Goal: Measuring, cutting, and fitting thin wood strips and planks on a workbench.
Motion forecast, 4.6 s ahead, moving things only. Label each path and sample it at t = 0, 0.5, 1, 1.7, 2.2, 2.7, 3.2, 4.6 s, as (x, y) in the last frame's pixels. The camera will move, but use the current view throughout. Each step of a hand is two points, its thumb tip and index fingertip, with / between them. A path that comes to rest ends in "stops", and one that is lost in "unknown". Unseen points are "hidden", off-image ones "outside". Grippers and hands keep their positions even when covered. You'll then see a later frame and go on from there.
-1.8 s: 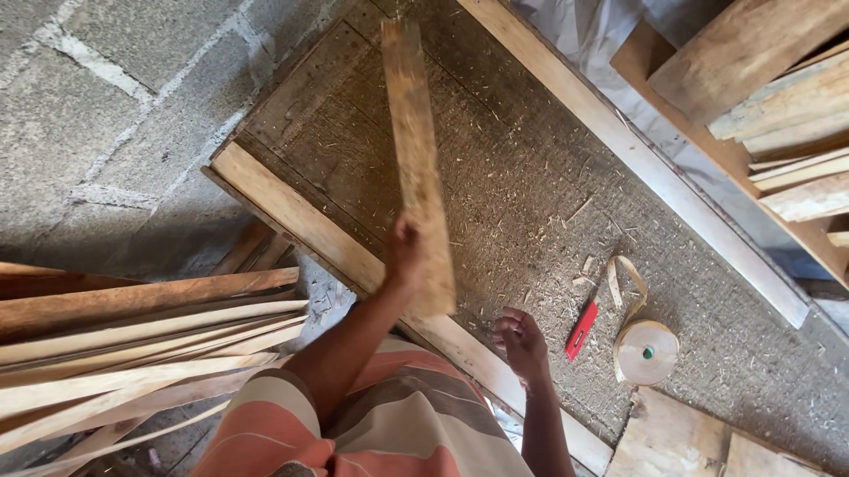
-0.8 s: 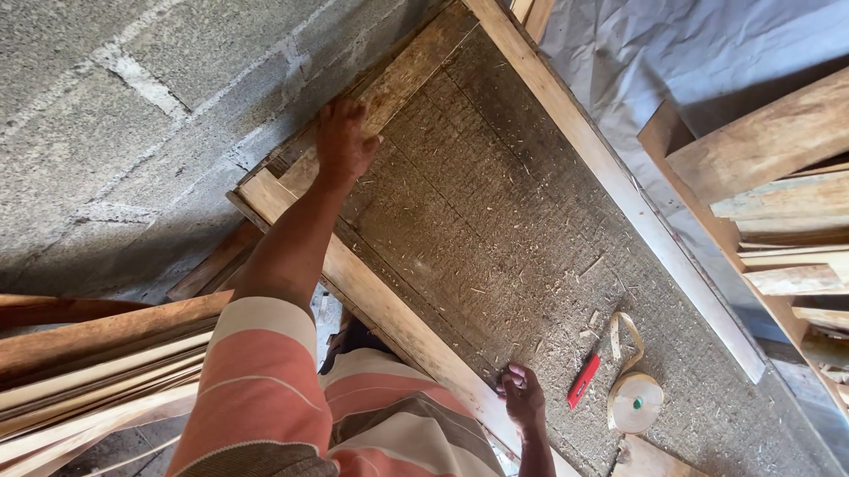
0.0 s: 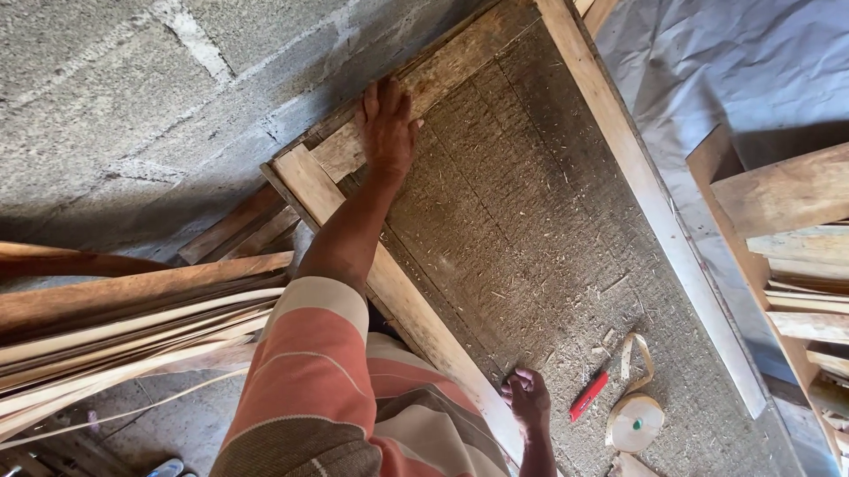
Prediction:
short weathered wood strip: (422, 87) (417, 84) (429, 84) (419, 83) (450, 71) stops
left hand: (419, 125)/(404, 92) (410, 113)/(401, 85) (421, 106)/(413, 81) (413, 110)/(427, 80) (370, 168)/(352, 137) (374, 166)/(363, 136) (455, 149)/(449, 113) (628, 365)/(626, 325)
right hand: (513, 378)/(516, 371) (515, 377)/(515, 374) (512, 378)/(512, 375) (510, 379)/(511, 376) (513, 378)/(514, 376) (524, 377)/(523, 378) (542, 407)/(548, 398) outside

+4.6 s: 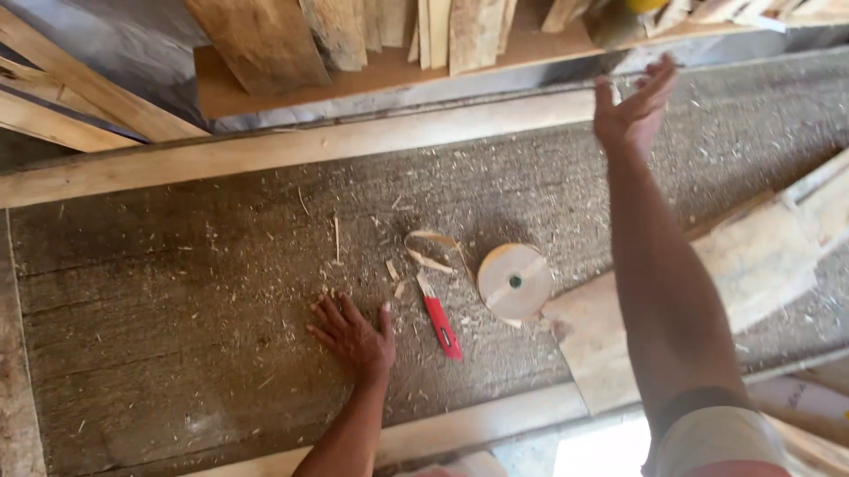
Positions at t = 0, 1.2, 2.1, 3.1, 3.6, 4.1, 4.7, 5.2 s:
yellow container with sponge: (626, 16) (558, 130) (501, 191) stops
red utility knife: (440, 321) (440, 321) (433, 313) (471, 344) (461, 335) (453, 334) (453, 345) (473, 347)
piece of paper tape: hidden hidden hidden (416, 307) (422, 327) (421, 335) (427, 340) (450, 328)
left hand: (382, 304)/(336, 292) (383, 308)/(336, 298) (383, 302)/(371, 289) (416, 315)/(419, 301) (421, 335)/(429, 318) (422, 340)/(437, 324) (424, 339)/(425, 332) (446, 327)/(450, 326)
right hand: (604, 84)/(666, 52) (540, 140)/(595, 104) (426, 339)/(448, 312) (485, 359)/(484, 355) (479, 348)/(476, 340) (478, 348)/(467, 339) (464, 342)/(460, 342) (462, 331)/(458, 333)

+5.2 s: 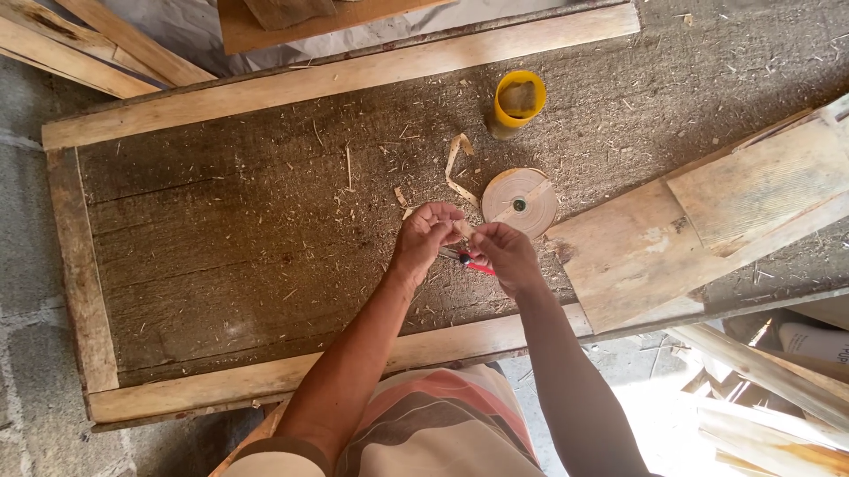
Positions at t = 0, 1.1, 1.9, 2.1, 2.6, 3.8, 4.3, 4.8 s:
piece of paper tape: (463, 229) (494, 170) (521, 95) (518, 87) (533, 98) (517, 84) (509, 85) (518, 86)
left hand: (457, 225)/(461, 223) (487, 154)/(487, 153) (524, 95)/(476, 103) (527, 87)/(474, 112) (525, 87)/(473, 107) (518, 84)/(512, 93) (494, 78)/(492, 82) (517, 80)/(484, 75)
right hand: (475, 234)/(472, 237) (507, 176)/(501, 176) (541, 101)/(559, 80) (542, 93)/(558, 70) (559, 99)/(569, 78) (533, 126)/(525, 80) (552, 110)/(536, 78) (535, 89)/(552, 75)

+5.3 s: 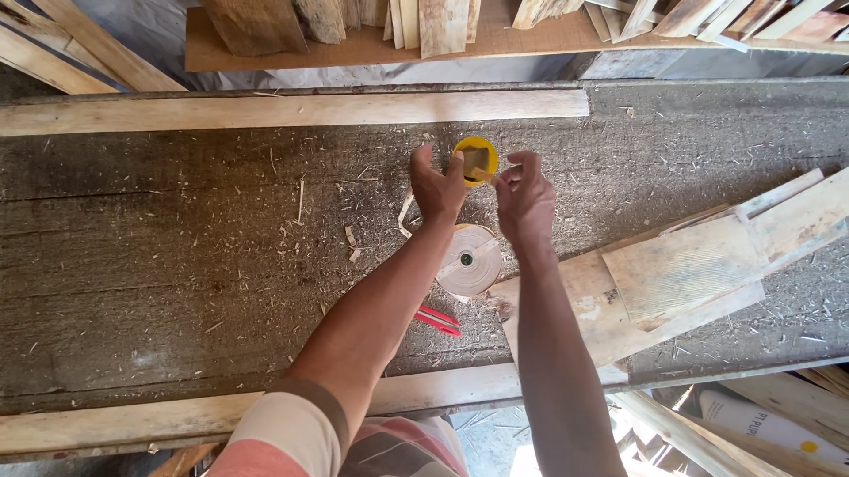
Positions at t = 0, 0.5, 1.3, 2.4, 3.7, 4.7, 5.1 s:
red utility knife: (436, 318) (436, 318) (413, 313) (365, 320) (348, 323) (376, 325) (376, 325)
piece of paper tape: (483, 176) (446, 253) (345, 301) (323, 319) (279, 341) (37, 439) outside
left hand: (460, 158)/(430, 151) (441, 260)/(442, 259) (349, 311)/(351, 301) (330, 327)/(329, 307) (291, 355)/(239, 302) outside/(66, 475) (73, 476)/(51, 470)
right hand: (501, 175)/(513, 159) (456, 242)/(451, 216) (424, 318)/(428, 310) (382, 319)/(377, 310) (352, 315)/(346, 309) (41, 425)/(49, 420) outside

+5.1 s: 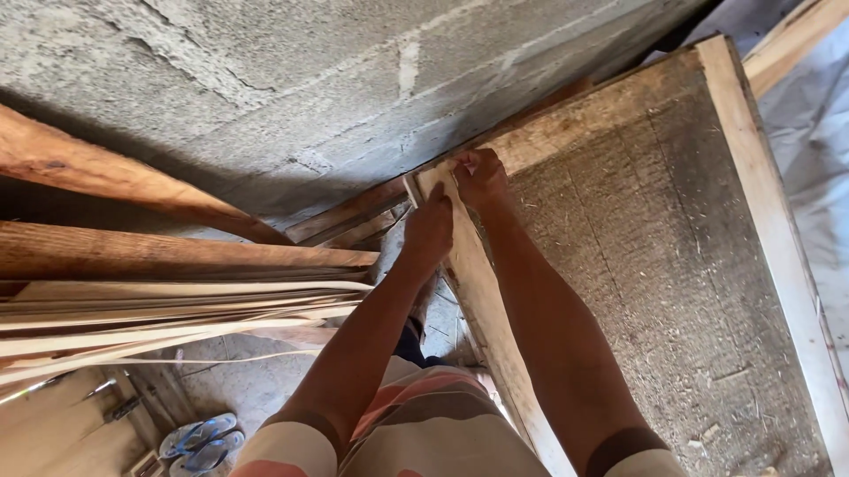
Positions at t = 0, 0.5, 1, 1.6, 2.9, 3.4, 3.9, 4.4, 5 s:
piece of paper tape: (455, 164) (450, 165) (450, 175) (456, 177) (463, 189) hidden hidden hidden hidden
piece of paper tape: hidden hidden hidden hidden (427, 226) (524, 290) (557, 309) (643, 256) (692, 149)
left hand: (442, 228)/(444, 206) (442, 225)/(442, 203) (442, 218)/(448, 191) (442, 221)/(447, 187) (445, 227)/(435, 199) (523, 299)/(537, 251) (554, 314)/(582, 274) (606, 229)/(604, 193) (653, 197)/(645, 149)
right hand: (459, 162)/(457, 162) (453, 158)/(460, 163) (458, 163)/(467, 167) (468, 176)/(466, 157) (483, 212)/(470, 179) (534, 283)/(526, 274) (564, 304)/(559, 302) (655, 257)/(649, 259) (706, 153)/(700, 152)

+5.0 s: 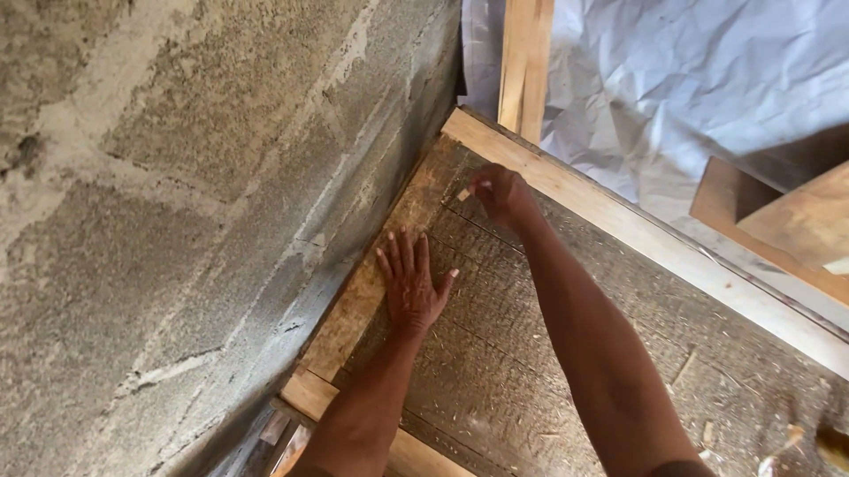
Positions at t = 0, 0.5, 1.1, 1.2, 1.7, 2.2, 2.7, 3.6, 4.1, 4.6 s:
piece of paper tape: (464, 193) (448, 147) (451, 139) (448, 138) (446, 139) (449, 138) (456, 141) (457, 139) hidden hidden
right hand: (478, 189)/(473, 192) (460, 135)/(458, 143) (455, 130)/(460, 133) (449, 137)/(458, 139) (443, 142)/(457, 133) (447, 132)/(459, 133) (464, 132)/(468, 127) (453, 137)/(471, 122) (448, 145)/(469, 111) (519, 330)/(562, 307)

